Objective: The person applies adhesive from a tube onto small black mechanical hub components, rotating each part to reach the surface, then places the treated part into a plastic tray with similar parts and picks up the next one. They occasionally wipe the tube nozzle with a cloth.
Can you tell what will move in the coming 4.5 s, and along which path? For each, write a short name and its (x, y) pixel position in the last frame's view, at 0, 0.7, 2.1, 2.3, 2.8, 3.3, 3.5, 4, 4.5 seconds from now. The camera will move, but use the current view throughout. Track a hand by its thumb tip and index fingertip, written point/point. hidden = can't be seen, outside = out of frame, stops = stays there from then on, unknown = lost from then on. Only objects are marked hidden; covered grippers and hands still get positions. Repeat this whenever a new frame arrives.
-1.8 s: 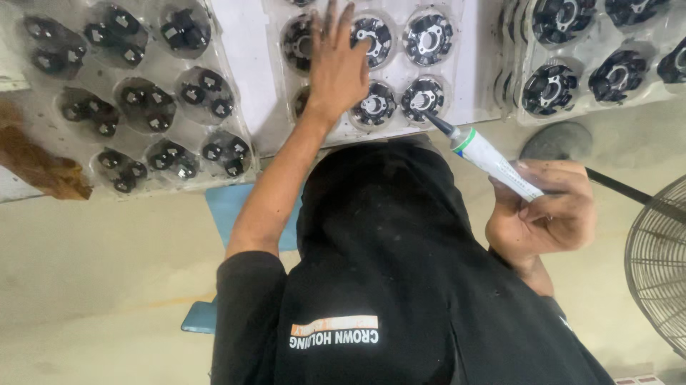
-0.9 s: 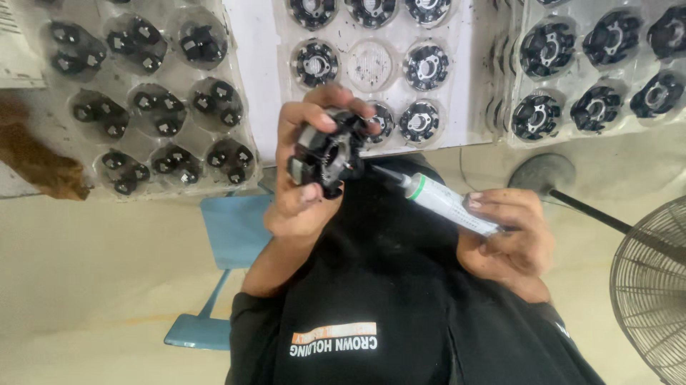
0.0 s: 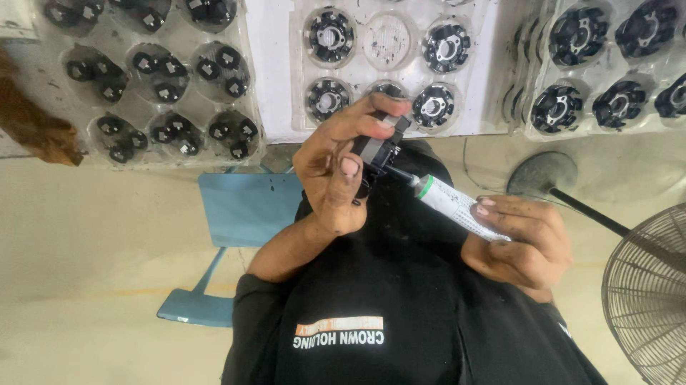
white adhesive tube: (452, 204) (453, 194) (472, 168) (526, 150) (542, 144) (512, 152) (498, 156) (444, 218) (436, 225)
black hub component: (373, 150) (367, 136) (376, 121) (369, 53) (392, 30) (387, 36) stops
black hub component: (387, 93) (387, 93) (387, 93) (387, 93) (387, 93) (388, 115) (401, 145) (339, 170) (323, 209)
left hand: (354, 162)/(384, 136) (308, 121)/(351, 101) (340, 91)/(384, 78) (347, 22)/(366, 3) (407, 56)/(408, 47) (413, 123)/(398, 109) (406, 168)/(395, 139) (304, 196)/(334, 117) (311, 240)/(343, 178)
right hand: (474, 213)/(502, 244) (480, 203)/(504, 231) (498, 182)/(527, 205) (541, 153)/(568, 193) (548, 145)/(583, 185) (515, 161)/(560, 181) (497, 180)/(541, 187) (481, 245)/(502, 253) (461, 271)/(483, 267)

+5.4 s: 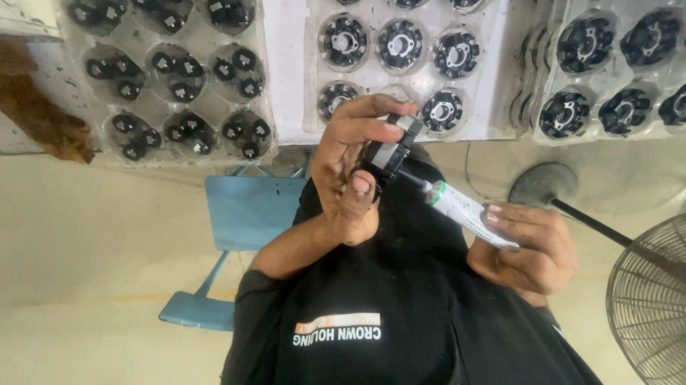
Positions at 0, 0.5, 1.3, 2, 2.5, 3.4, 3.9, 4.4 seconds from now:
white adhesive tube: (463, 211) (475, 208) (466, 194) (545, 181) (658, 185) (622, 208) (615, 216) (612, 206)
black hub component: (386, 155) (385, 144) (401, 118) (420, 100) (449, 101) stops
black hub component: (442, 111) (442, 111) (442, 111) (442, 111) (443, 116) (489, 141) (512, 155) (511, 144)
left hand: (360, 179)/(392, 134) (322, 142)/(366, 115) (333, 115)/(383, 95) (399, 103)/(408, 83) (488, 127)/(474, 110) (592, 164)/(609, 109) (644, 204)/(649, 143) (622, 175)/(627, 130)
right hand: (487, 217)/(513, 247) (472, 227)/(517, 243) (472, 220)/(518, 239) (550, 184)/(586, 224) (662, 197)/outside (639, 211)/outside (643, 224)/(678, 249) (624, 229)/(676, 253)

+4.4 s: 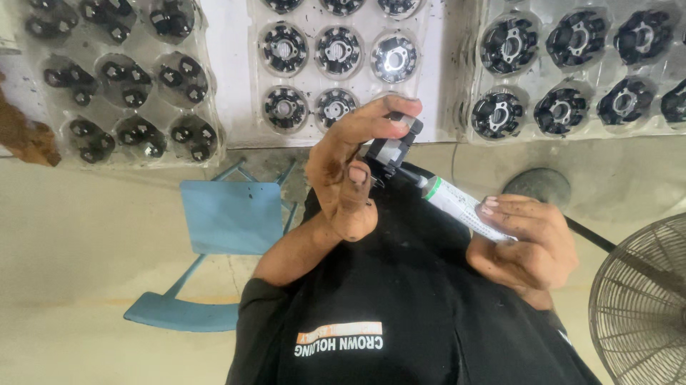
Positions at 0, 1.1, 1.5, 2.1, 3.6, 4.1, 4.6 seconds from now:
white adhesive tube: (459, 205) (465, 197) (465, 195) (518, 180) (499, 194) (480, 203) (476, 209)
black hub component: (388, 148) (379, 142) (376, 140) (365, 93) hidden (388, 103) (388, 103)
black hub component: (394, 59) (394, 59) (394, 59) (394, 59) (402, 133) (403, 158) (410, 160)
left hand: (357, 169)/(394, 129) (335, 123)/(374, 102) (333, 119)/(374, 101) (345, 67)/(361, 56) (384, 154)/(410, 84) (386, 191)/(413, 135) (390, 184)/(420, 139)
right hand: (469, 228)/(510, 251) (474, 216)/(513, 239) (480, 208)/(516, 235) (532, 181)/(563, 222) (509, 193)/(549, 217) (496, 202)/(524, 236) (489, 219)/(524, 244)

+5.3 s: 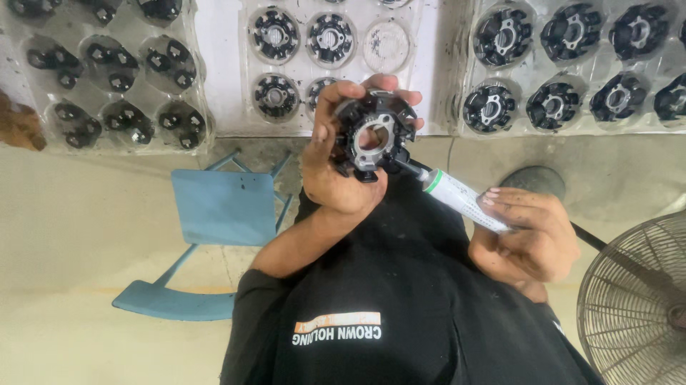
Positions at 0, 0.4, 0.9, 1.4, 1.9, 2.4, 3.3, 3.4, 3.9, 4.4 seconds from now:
white adhesive tube: (461, 198) (466, 186) (468, 174) (542, 142) (539, 120) (250, 87) outside outside outside outside
stained orange cloth: (17, 124) (17, 124) (17, 124) (17, 124) (17, 124) (17, 124) outside outside outside outside
black hub component: (373, 135) (378, 132) (376, 124) (376, 46) (399, 41) (386, 35) stops
left hand: (323, 131)/(362, 105) (325, 118)/(366, 91) (332, 95)/(374, 73) outside (387, 37)/(400, 8) (32, 104)/(15, 88) outside outside outside outside
right hand: (484, 208)/(509, 237) (472, 204)/(506, 222) (488, 190)/(511, 215) (546, 152)/(577, 193) (542, 126)/(580, 155) (259, 96)/(288, 109) outside outside outside outside

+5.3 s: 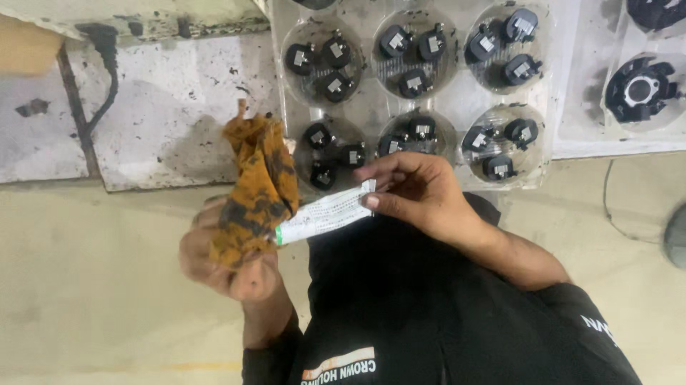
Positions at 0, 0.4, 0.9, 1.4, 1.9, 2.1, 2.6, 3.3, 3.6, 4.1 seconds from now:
white adhesive tube: (322, 216) (314, 205) (333, 216) (305, 258) (307, 252) (319, 249) (323, 244) (332, 237) (333, 238) (324, 240)
stained orange cloth: (255, 192) (244, 177) (283, 178) (263, 225) (272, 216) (281, 213) (292, 205) (297, 202) (297, 200) (287, 201)
left hand: (251, 240)/(232, 226) (234, 232)/(222, 214) (266, 222)/(253, 204) (245, 274)/(226, 244) (249, 257)/(242, 230) (259, 249)/(254, 227) (271, 236)/(267, 218) (282, 227)/(282, 215) (280, 228)/(280, 218) (257, 234)/(269, 224)
right hand: (370, 202)/(359, 175) (373, 211)/(393, 186) (368, 240)/(361, 219) (353, 267)/(348, 269) (345, 265)/(350, 266) (348, 277)/(345, 266) (349, 262)/(345, 270) (351, 262)/(342, 263) (348, 261)/(343, 262) (357, 244)/(365, 254)

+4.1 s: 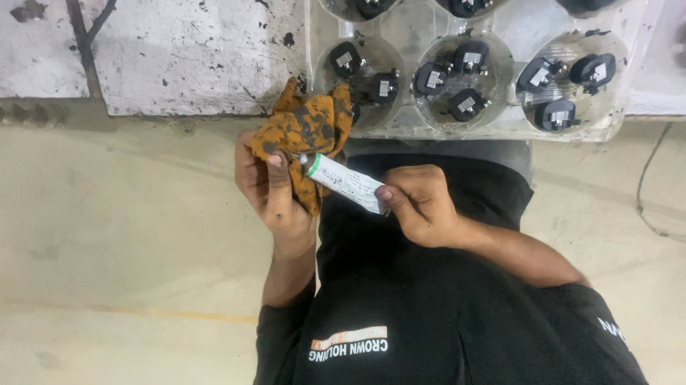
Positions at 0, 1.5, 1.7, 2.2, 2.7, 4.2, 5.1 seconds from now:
white adhesive tube: (343, 182) (345, 193) (336, 198) (341, 182) (355, 175) (349, 232) (359, 189)
stained orange cloth: (305, 130) (310, 117) (306, 118) (309, 110) (316, 120) (321, 154) (319, 175)
left hand: (269, 152)/(284, 147) (263, 118)/(277, 90) (251, 121)/(267, 98) (254, 113)/(274, 93) (276, 125)/(287, 137) (262, 156)/(275, 120) (307, 213)/(288, 192)
right hand: (380, 188)/(387, 201) (393, 243)/(388, 243) (399, 258)/(391, 246) (391, 247)/(387, 241) (398, 222)/(419, 205) (380, 288)/(365, 284) (387, 198)/(366, 172)

